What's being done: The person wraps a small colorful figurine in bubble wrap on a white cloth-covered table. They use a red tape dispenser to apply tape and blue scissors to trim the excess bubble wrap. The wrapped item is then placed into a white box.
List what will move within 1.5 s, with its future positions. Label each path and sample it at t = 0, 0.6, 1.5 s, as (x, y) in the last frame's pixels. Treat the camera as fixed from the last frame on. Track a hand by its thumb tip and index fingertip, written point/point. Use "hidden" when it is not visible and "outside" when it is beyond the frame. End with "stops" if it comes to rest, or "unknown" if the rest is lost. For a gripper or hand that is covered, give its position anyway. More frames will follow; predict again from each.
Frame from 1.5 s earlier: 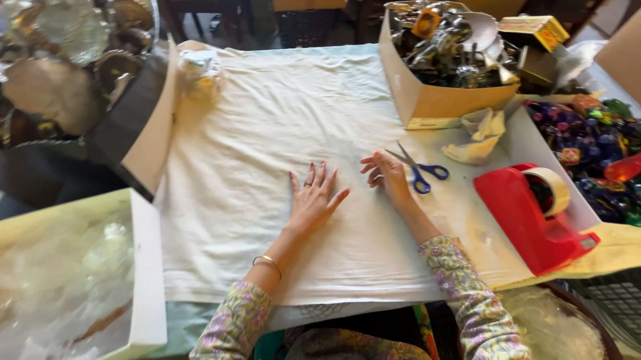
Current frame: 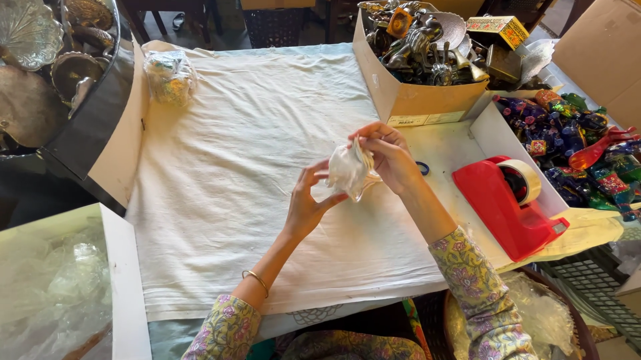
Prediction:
small off-white cloth rag: (351, 170) (322, 179) (322, 144)
left hand: (347, 192)/(332, 165) (303, 161)/(309, 165) (280, 126)/(278, 118)
right hand: (364, 140)/(362, 134) (338, 171)/(329, 160) (345, 99)/(341, 84)

